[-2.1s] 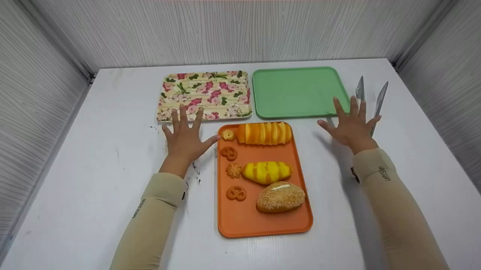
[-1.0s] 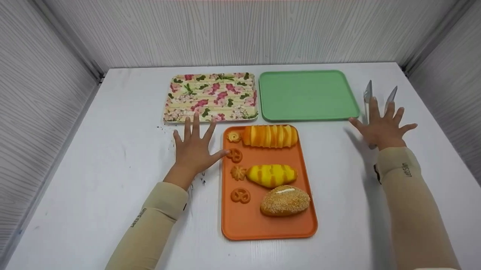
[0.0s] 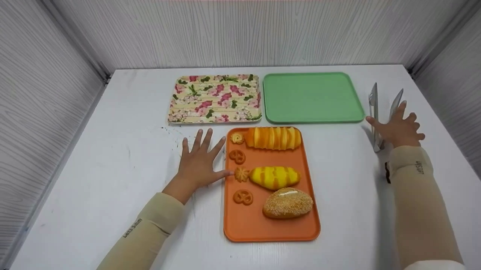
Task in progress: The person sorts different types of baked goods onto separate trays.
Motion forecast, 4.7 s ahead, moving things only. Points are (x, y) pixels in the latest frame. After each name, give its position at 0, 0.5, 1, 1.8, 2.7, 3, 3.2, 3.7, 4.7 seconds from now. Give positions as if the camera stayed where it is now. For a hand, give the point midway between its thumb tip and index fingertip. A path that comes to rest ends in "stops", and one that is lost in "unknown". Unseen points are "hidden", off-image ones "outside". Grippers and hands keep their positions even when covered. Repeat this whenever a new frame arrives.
metal serving tongs: (383, 116) (383, 116) (384, 115) (386, 117) (391, 111) (389, 109) (385, 109) (364, 114) (329, 130)
right hand: (382, 106) (387, 106) (383, 107) (387, 107) (390, 99) (387, 97) (382, 97) (361, 105) (323, 127)

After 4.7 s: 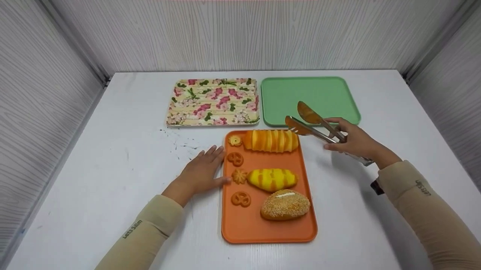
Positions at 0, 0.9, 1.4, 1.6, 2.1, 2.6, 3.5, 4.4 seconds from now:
metal serving tongs: (325, 133) (319, 142) (317, 142) (317, 142) (320, 135) (328, 122) (348, 109) (360, 113)
orange striped bread loaf: (271, 141) (271, 141) (271, 141) (271, 141) (273, 131) (282, 109) (316, 88) (333, 95)
right hand: (319, 130) (313, 141) (312, 141) (312, 141) (316, 134) (322, 120) (342, 104) (354, 108)

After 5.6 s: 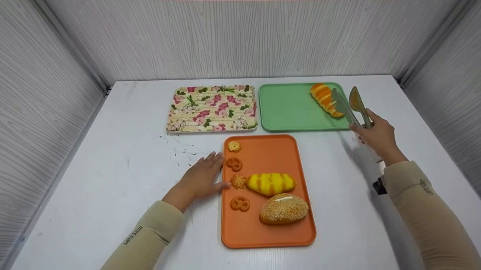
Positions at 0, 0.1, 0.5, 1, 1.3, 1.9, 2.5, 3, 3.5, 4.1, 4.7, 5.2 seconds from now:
metal serving tongs: (360, 121) (360, 122) (351, 130) (337, 139) (330, 144) (322, 158) (320, 167) (318, 172) (317, 178) (316, 176) (315, 162) (315, 143)
yellow striped croissant roll: (271, 184) (271, 184) (271, 184) (271, 184) (271, 184) (271, 184) (271, 184) (271, 184) (271, 184) (271, 183) (270, 163) (274, 137)
right hand: (355, 112) (354, 113) (347, 120) (330, 131) (322, 139) (315, 155) (314, 165) (313, 170) (311, 175) (310, 175) (310, 160) (310, 142)

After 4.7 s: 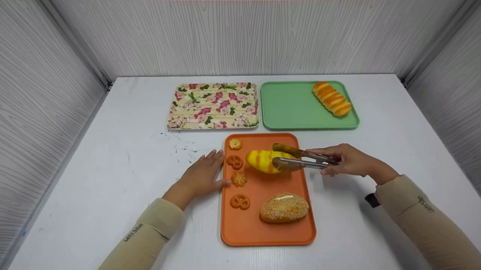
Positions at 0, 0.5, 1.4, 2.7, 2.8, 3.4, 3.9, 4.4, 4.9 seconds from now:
metal serving tongs: (316, 161) (316, 142) (326, 117) (330, 115) (330, 116) (330, 114) (337, 112) (333, 127) (329, 146)
yellow striped croissant roll: (271, 161) (276, 135) (294, 102) (305, 100) stops
right hand: (312, 159) (312, 141) (320, 112) (323, 108) (323, 108) (326, 107) (333, 106) (326, 120) (322, 142)

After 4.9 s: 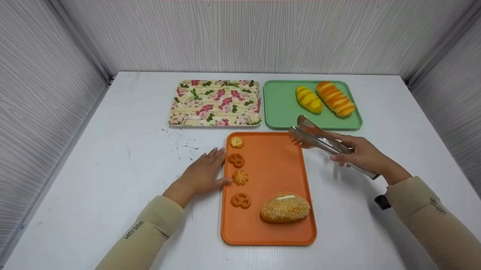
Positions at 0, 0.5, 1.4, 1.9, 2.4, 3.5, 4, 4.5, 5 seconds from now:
metal serving tongs: (331, 147) (330, 162) (331, 189) (331, 196) (328, 195) (323, 152) (321, 133) (318, 122) (314, 117)
oval sesame bun: (285, 208) (285, 208) (285, 208) (285, 208) (284, 208) (279, 152) (282, 126) (285, 111) (286, 105)
right hand: (325, 142) (324, 160) (327, 184) (326, 191) (325, 190) (317, 149) (315, 130) (312, 117) (309, 112)

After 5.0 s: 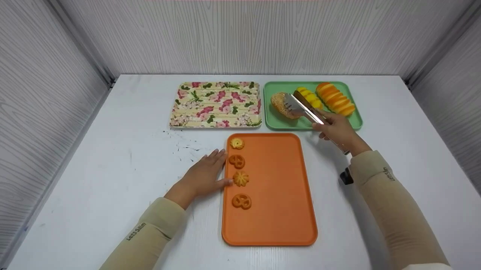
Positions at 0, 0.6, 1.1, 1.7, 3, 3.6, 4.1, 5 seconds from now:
metal serving tongs: (314, 118) (314, 118) (316, 118) (322, 115) (280, 137) (272, 143) (265, 142) (262, 142)
right hand: (309, 113) (309, 113) (312, 113) (316, 108) (275, 134) (267, 139) (261, 140) (259, 142)

